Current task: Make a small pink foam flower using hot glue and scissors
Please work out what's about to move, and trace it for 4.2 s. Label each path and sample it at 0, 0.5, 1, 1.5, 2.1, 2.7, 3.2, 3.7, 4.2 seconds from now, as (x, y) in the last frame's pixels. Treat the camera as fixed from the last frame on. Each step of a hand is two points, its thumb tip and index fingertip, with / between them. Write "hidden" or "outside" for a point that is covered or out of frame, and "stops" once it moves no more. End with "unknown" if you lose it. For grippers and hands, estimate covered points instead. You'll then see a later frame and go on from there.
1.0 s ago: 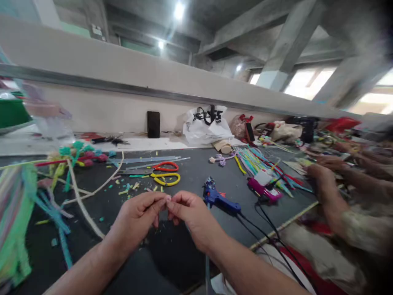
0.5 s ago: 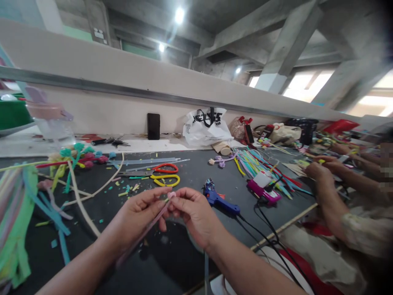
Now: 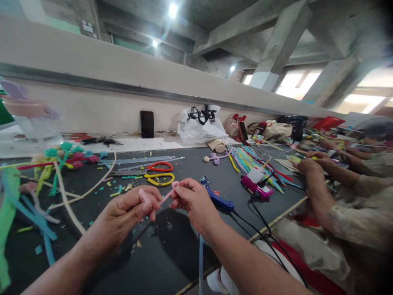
pink foam strip with flower bud: (165, 199) (164, 200) (159, 202) (154, 210) (141, 226) (151, 210) (164, 202) stops
left hand: (152, 203)/(155, 215) (164, 211)/(161, 227) (161, 199)/(162, 195) (161, 203)/(158, 207) (146, 185)/(141, 189) (140, 181)/(142, 174) (156, 204)/(164, 200) (156, 205)/(158, 206) (156, 207)/(165, 203)
right hand: (174, 185)/(176, 188) (169, 195)/(168, 199) (165, 204)/(158, 210) (162, 213)/(154, 218) (141, 254)/(142, 259) (151, 231)/(151, 233) (163, 207)/(163, 211) (164, 205)/(166, 210) (166, 202)/(167, 208)

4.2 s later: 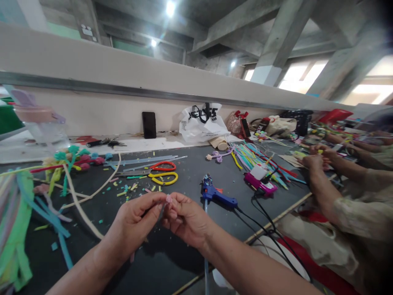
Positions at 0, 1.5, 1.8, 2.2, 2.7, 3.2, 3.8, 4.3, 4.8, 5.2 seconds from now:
pink foam strip with flower bud: (168, 200) (136, 259) (134, 260) (135, 260) (168, 203) (164, 201) (165, 207) (166, 213) (166, 218) (166, 206)
right hand: (171, 200)/(172, 206) (162, 208)/(165, 200) (164, 205)/(172, 204) (165, 207)/(173, 204) (170, 196)/(176, 198) (169, 196)/(167, 193) (168, 209)/(163, 207) (167, 219)/(170, 218) (167, 221)/(174, 221) (166, 206)/(170, 205)

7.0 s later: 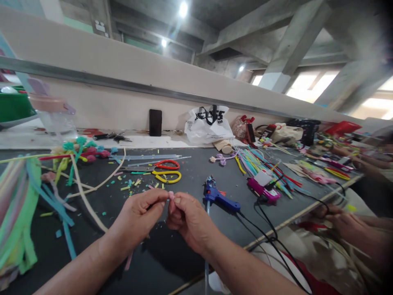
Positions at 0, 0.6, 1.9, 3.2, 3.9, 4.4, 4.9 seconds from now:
pink foam strip with flower bud: (171, 196) (168, 202) (171, 200) (172, 196) (156, 227) (135, 269) (132, 294)
left hand: (164, 204)/(171, 210) (166, 202)/(165, 210) (164, 204)/(169, 204) (162, 203)/(168, 199) (182, 201)/(168, 214) (186, 203)/(175, 217) (184, 217)/(175, 235)
right hand: (173, 200)/(175, 212) (170, 205)/(167, 201) (172, 200)/(173, 206) (176, 195)/(173, 206) (175, 211)/(184, 219) (183, 213)/(182, 224) (184, 211)/(191, 224)

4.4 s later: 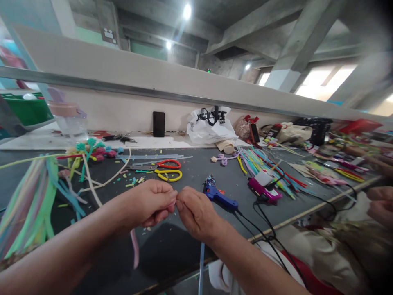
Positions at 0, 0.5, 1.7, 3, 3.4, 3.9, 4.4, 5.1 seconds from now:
pink foam strip with flower bud: (135, 248) (133, 269) (175, 200) (171, 196) (169, 196) (174, 201) (173, 200) (169, 195)
left hand: (182, 196)/(171, 209) (179, 209)/(171, 225) (177, 199)/(169, 215) (172, 196)/(167, 209) (173, 200)/(167, 209) (177, 204)/(172, 210) (176, 200)/(170, 212) (171, 195)/(166, 206)
right hand: (179, 206)/(178, 215) (180, 205)/(186, 216) (178, 192)/(180, 205) (173, 194)/(173, 198) (172, 194)/(171, 200) (174, 199)/(175, 202) (177, 189)/(177, 195) (173, 193)/(172, 193)

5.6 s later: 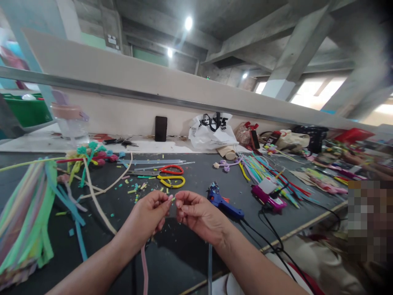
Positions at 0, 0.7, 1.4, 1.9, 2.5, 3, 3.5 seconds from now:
pink foam strip with flower bud: (171, 199) (148, 241) (146, 244) (144, 248) (159, 237) (163, 233) (148, 251)
left hand: (174, 198)/(169, 206) (169, 204)/(166, 205) (168, 208)/(167, 210) (175, 204)/(170, 214) (181, 214)/(181, 207) (180, 205)/(176, 207) (178, 205)/(171, 211)
right hand: (182, 210)/(178, 197) (179, 210)/(166, 198) (182, 211)/(168, 200) (183, 198)/(180, 193) (179, 200)/(176, 201) (176, 202)/(173, 201) (176, 202)/(175, 205)

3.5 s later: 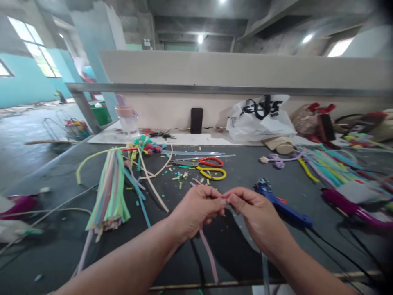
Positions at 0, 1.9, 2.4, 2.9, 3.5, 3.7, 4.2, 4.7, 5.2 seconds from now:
pink foam strip with flower bud: (203, 236) hidden (193, 197) (184, 160) (166, 187) (180, 183) (182, 194) (186, 199) (189, 201)
blue hot glue gun: (281, 206) (281, 206) (281, 206) (281, 206) (281, 206) (281, 206) (281, 206) (272, 199) (299, 182)
right hand: (227, 195)/(225, 199) (201, 204)/(190, 197) unknown

